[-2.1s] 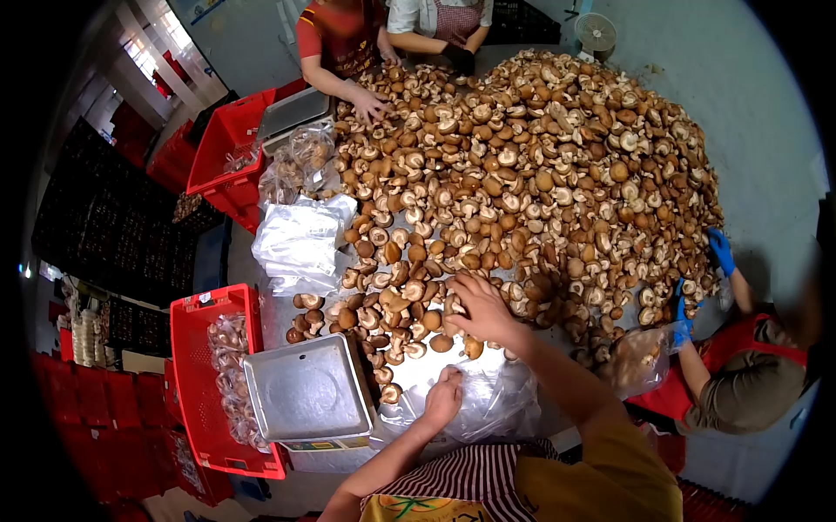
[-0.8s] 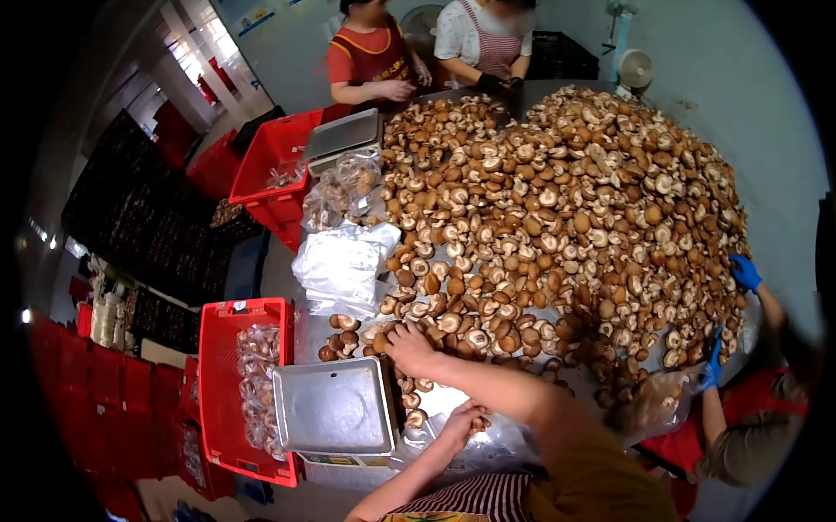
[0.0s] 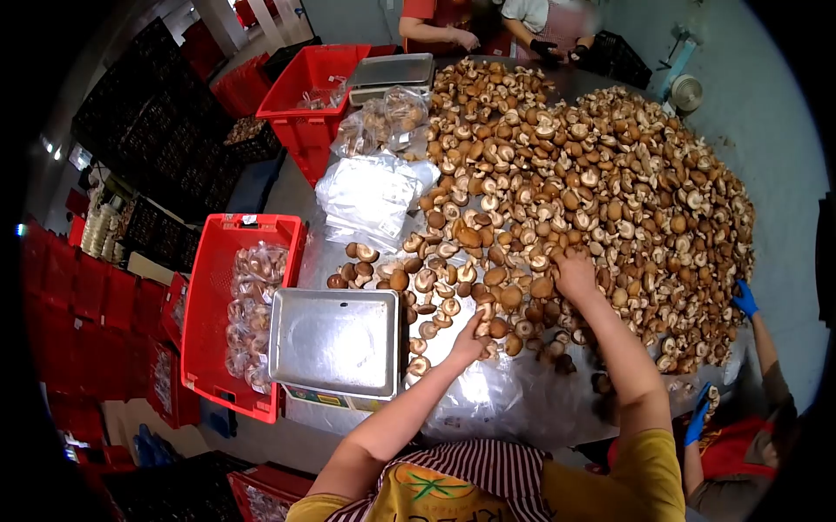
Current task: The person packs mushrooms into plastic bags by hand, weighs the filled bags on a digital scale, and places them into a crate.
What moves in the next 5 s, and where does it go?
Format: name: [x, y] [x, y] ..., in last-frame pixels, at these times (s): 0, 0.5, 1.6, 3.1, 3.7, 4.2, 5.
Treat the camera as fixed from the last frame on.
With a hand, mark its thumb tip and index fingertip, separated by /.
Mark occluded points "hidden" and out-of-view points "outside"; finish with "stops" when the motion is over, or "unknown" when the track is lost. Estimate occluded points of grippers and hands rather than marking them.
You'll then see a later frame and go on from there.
handful of shiitake mushrooms: [487, 347] [464, 362] [464, 370] [448, 374] [450, 403] [441, 380] [467, 370]
left hand: [488, 339]/[482, 312] [468, 352]/[471, 337] [445, 342]/[472, 345] [449, 364]/[453, 362] [452, 390]/[456, 374] [432, 360]/[447, 352] [468, 352]/[478, 359]
right hand: [555, 271]/[556, 257] [492, 273]/[489, 250] [473, 324]/[475, 309] [478, 289]/[471, 272] [441, 351]/[438, 339] [450, 365]/[443, 352] [497, 269]/[496, 254]

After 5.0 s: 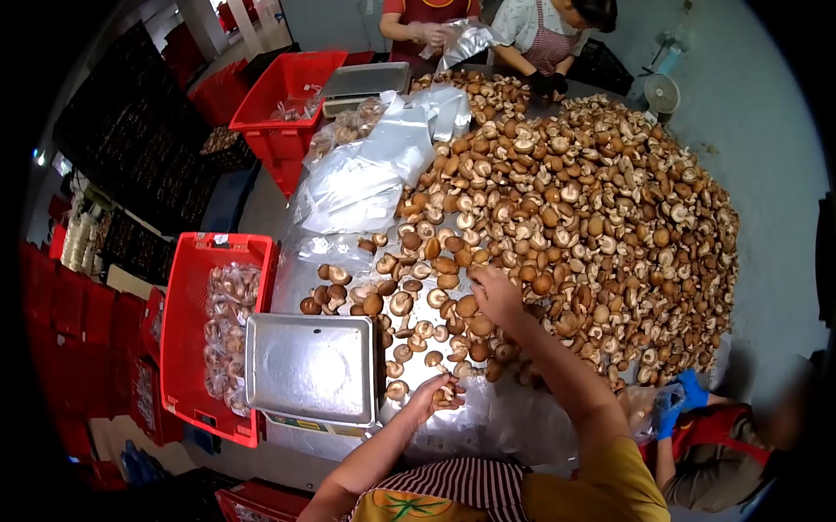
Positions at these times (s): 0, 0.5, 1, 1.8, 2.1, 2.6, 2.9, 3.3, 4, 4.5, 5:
right hand: [473, 293]/[472, 278] [476, 269]/[477, 256] [520, 251]/[531, 227] [494, 228]/[495, 208] [458, 279]/[455, 260] [535, 275]/[534, 270] [544, 277]/[541, 269] [548, 277]/[549, 263] [512, 311]/[511, 292] [533, 304]/[535, 292] [507, 302]/[514, 281]

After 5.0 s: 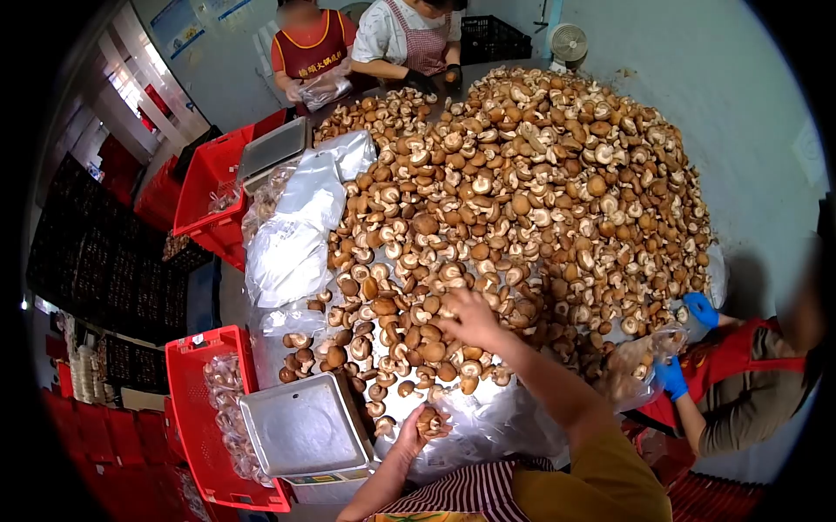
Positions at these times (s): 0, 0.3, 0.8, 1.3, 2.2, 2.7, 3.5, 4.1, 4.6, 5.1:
left hand: [421, 404]/[441, 411] [422, 404]/[443, 413] [424, 403]/[443, 412] [425, 402]/[443, 411] [427, 402]/[443, 409] [427, 402]/[445, 410] [427, 402]/[444, 408] [427, 403]/[444, 409] [427, 403]/[445, 409] [401, 410]/[422, 409]
right hand: [445, 317]/[448, 293] [482, 249]/[494, 235] [440, 310]/[433, 289] [458, 299]/[447, 284] [508, 265]/[504, 258] [514, 260]/[511, 251] [459, 281]/[469, 261] [419, 288]/[412, 282] [474, 302]/[477, 283] [464, 399]/[453, 395]

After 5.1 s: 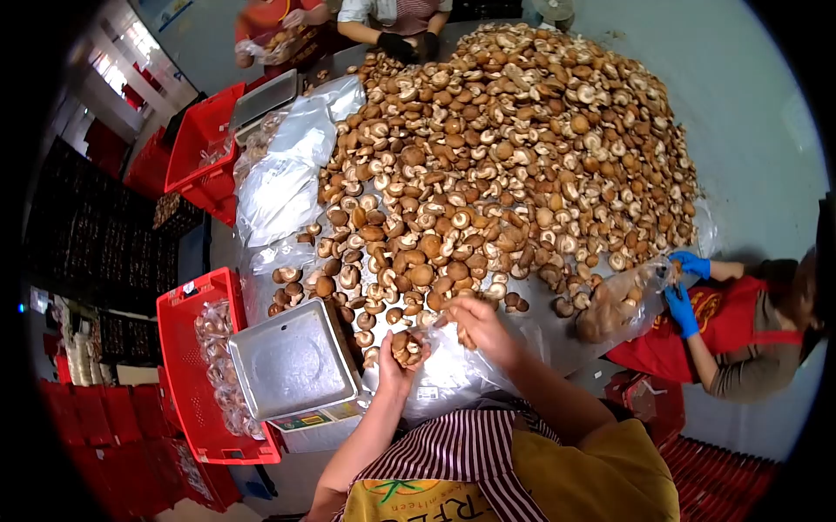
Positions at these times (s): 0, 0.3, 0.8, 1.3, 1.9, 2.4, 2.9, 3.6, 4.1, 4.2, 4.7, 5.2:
handful of shiitake mushrooms: [408, 348] [435, 377] [448, 430] [528, 448] [595, 521] hidden hidden hidden hidden hidden hidden hidden
clear plastic bag: [473, 365] [473, 365] [473, 365] [473, 365] [473, 365] [473, 365] [473, 365] [515, 380] [542, 415] [542, 408] [554, 395] [525, 402]
round brown mushroom: hidden hidden hidden hidden hidden [477, 283] [457, 311] stops
left hand: [389, 332]/[410, 332] [445, 372]/[439, 351] [460, 412]/[450, 380] [481, 308]/[484, 294] [499, 257]/[509, 244] [477, 289]/[485, 276] [462, 380]/[467, 364] [491, 359]/[478, 359] [457, 383]/[456, 377] [452, 368]/[456, 369] [469, 373]/[483, 370] [465, 388]/[456, 379]
right hand: [453, 311]/[442, 309] [460, 351]/[429, 353] [452, 393]/[431, 401] [545, 430]/[528, 442] [611, 518]/[607, 519] [567, 413]/[571, 401] [553, 435]/[571, 419] [536, 345]/[552, 326] [586, 384]/[580, 373] [579, 405]/[571, 395] [606, 336]/[591, 339] [503, 284]/[515, 278]

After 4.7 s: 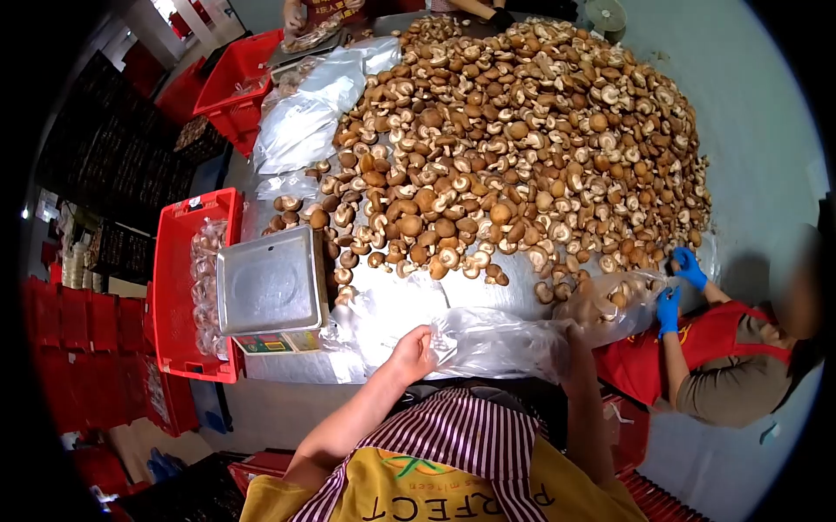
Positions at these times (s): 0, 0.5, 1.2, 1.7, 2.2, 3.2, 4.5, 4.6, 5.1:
clear plastic bag: [496, 345] [474, 358] [478, 359] [478, 363] [489, 360] [508, 358] [507, 359] [516, 357] [501, 357]
small bunch of brown mushrooms: hidden hidden hidden [506, 252] [534, 305] hidden hidden hidden hidden
left hand: [431, 327]/[446, 327] [424, 342]/[419, 334] [430, 365]/[424, 325] [432, 369]/[429, 332] [450, 360]/[451, 326] [479, 348]/[489, 323] [488, 355]/[495, 328] [494, 352]/[504, 326] [466, 350]/[472, 333]
right hand: [576, 323]/[560, 323] [488, 253]/[501, 251] [520, 262]/[519, 260] [511, 247]/[504, 247] [542, 297]/[535, 292] [562, 376]/[566, 364] [574, 401]/[589, 378] [553, 381]/[567, 354] [554, 276]/[554, 266]

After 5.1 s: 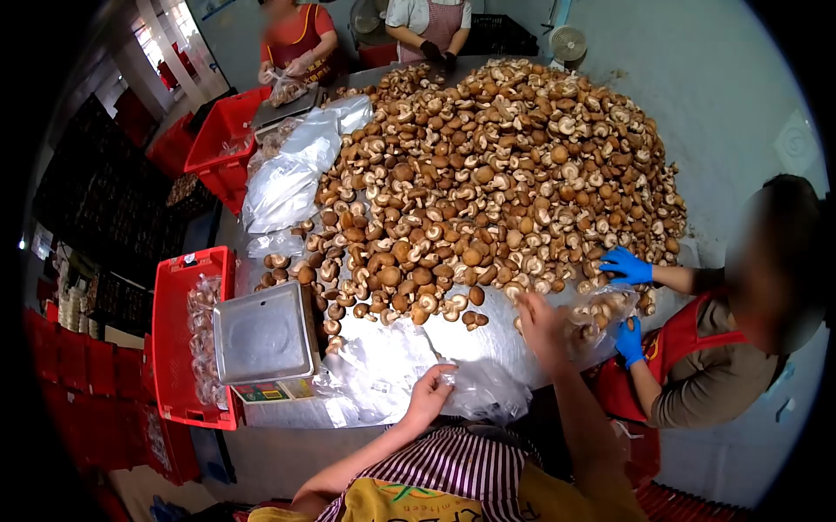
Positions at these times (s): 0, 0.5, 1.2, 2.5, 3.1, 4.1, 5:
clear plastic bag: [486, 390] [464, 399] [467, 397] [474, 401] [496, 409] [465, 391] [480, 351]
brown shiitake mushroom: hidden hidden [507, 274] [533, 357] hidden hidden hidden
left hand: [449, 386]/[453, 369] [421, 398]/[423, 389] [426, 396]/[429, 386] [443, 390]/[450, 382] [466, 383]/[478, 376] [407, 358]/[415, 368] [422, 327]/[442, 327]
right hand: [523, 308]/[523, 298] [503, 248]/[502, 248] [507, 273]/[510, 262] [525, 368]/[538, 349] [558, 444]/[581, 424] [523, 391]/[525, 387] [532, 334]/[515, 336]

